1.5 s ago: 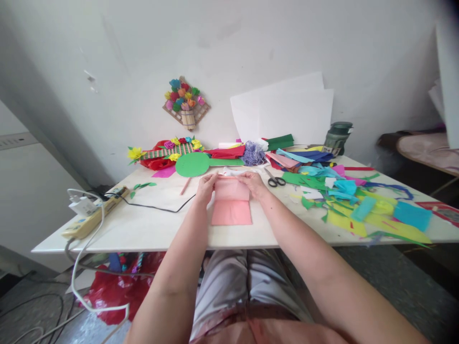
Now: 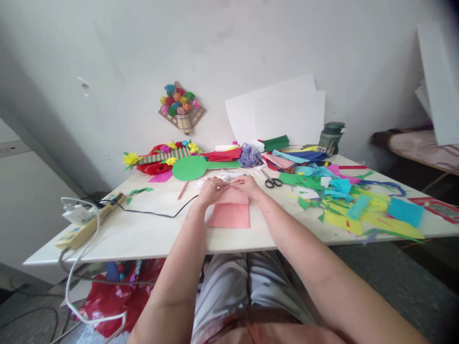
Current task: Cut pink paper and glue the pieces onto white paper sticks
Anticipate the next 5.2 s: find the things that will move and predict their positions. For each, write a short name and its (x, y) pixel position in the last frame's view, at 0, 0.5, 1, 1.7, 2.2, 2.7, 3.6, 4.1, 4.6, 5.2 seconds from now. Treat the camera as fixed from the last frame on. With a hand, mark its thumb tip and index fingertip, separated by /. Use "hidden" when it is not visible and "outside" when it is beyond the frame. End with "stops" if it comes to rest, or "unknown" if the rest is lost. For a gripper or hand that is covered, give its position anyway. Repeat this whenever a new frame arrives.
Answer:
pink paper sheet with rolled edge: (230, 207) (232, 206) (231, 199) (231, 194) (233, 186) (236, 182) (233, 177) stops
black-handled scissors: (271, 181) (271, 181) (271, 181) (271, 181) (271, 181) (271, 181) (271, 181) (268, 178) (266, 175) (252, 172)
left hand: (229, 186)/(230, 186) (230, 188)/(230, 188) (220, 183)/(221, 183) (213, 179)/(215, 178) (215, 179)/(216, 177) (215, 179)/(215, 177) stops
right hand: (230, 185)/(231, 185) (231, 184)/(233, 179) (231, 184)/(232, 178) (237, 191)/(239, 190) (242, 178)/(243, 180) (255, 175)/(251, 164) (257, 178)/(253, 163) (261, 177)/(263, 172) (269, 181)/(269, 177) (250, 169)/(251, 164)

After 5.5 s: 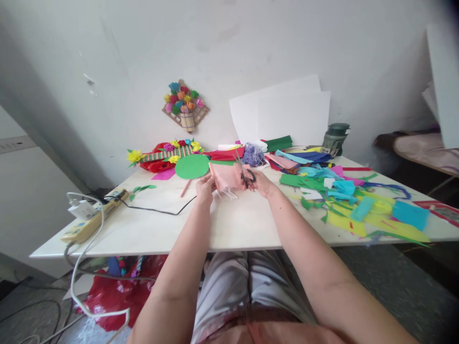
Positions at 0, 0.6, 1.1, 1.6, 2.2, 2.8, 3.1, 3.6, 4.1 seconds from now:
pink paper sheet with rolled edge: (227, 178) (233, 178) (236, 170) (240, 159) (241, 166) (239, 172) stops
black-handled scissors: (245, 174) (250, 173) (255, 169) (262, 180) (254, 177) (257, 191) (256, 192) (251, 188) (244, 188)
left hand: (216, 175)/(217, 174) (225, 168)/(225, 169) (225, 159)/(224, 162) (229, 149)/(228, 150) (225, 162)/(224, 163) (220, 171)/(219, 170) stops
right hand: (244, 170)/(241, 175) (246, 166)/(243, 171) (252, 166)/(245, 170) (258, 184)/(253, 187) (248, 174)/(248, 178) (250, 196)/(254, 199) (252, 197)/(252, 199) (245, 192)/(246, 196) (237, 191)/(240, 194)

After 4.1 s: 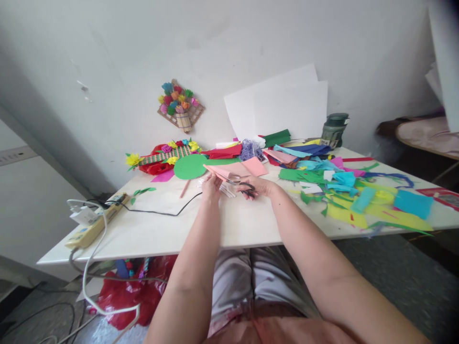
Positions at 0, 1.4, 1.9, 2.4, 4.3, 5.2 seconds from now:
pink paper sheet with rolled edge: (236, 170) (235, 169) (237, 167) (234, 161) (232, 163) (231, 170)
black-handled scissors: (241, 186) (255, 186) (259, 193) stops
white hot glue gun: hidden hidden hidden (229, 177) (238, 175) (249, 157)
left hand: (216, 172)/(216, 171) (215, 168)/(214, 168) (219, 161)/(218, 162) (219, 158)/(218, 160) (215, 158)/(213, 159) (218, 166)/(217, 165)
right hand: (235, 189)/(238, 192) (254, 194)/(254, 190) unknown

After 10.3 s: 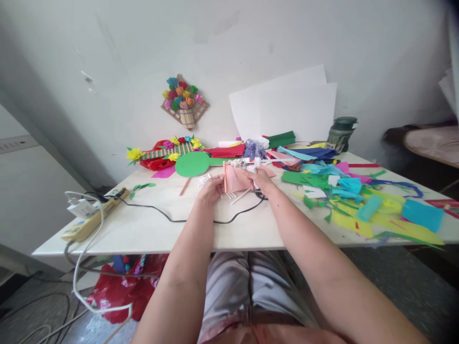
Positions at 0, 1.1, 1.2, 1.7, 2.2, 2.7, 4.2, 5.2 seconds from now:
right hand: (242, 171)/(249, 177) (242, 171)/(249, 177) (242, 171)/(249, 177) (242, 170)/(247, 176) (241, 174)/(245, 177) (240, 175)/(245, 179) (238, 179)/(243, 183) (236, 180)/(243, 184)

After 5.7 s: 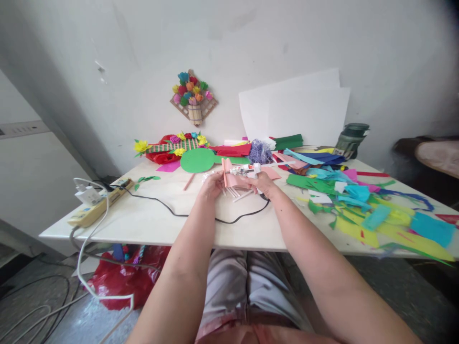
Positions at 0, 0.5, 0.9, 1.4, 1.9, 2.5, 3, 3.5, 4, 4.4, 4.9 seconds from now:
pink paper sheet with rolled edge: (233, 178) (232, 177) (231, 178) (230, 177) (229, 173) (228, 171) (228, 170) (228, 172) (238, 174) stops
white hot glue gun: (250, 171) (250, 172) (249, 173) (249, 173) (248, 174) (247, 174) (246, 174) (249, 173) (258, 169) (263, 168) (262, 167)

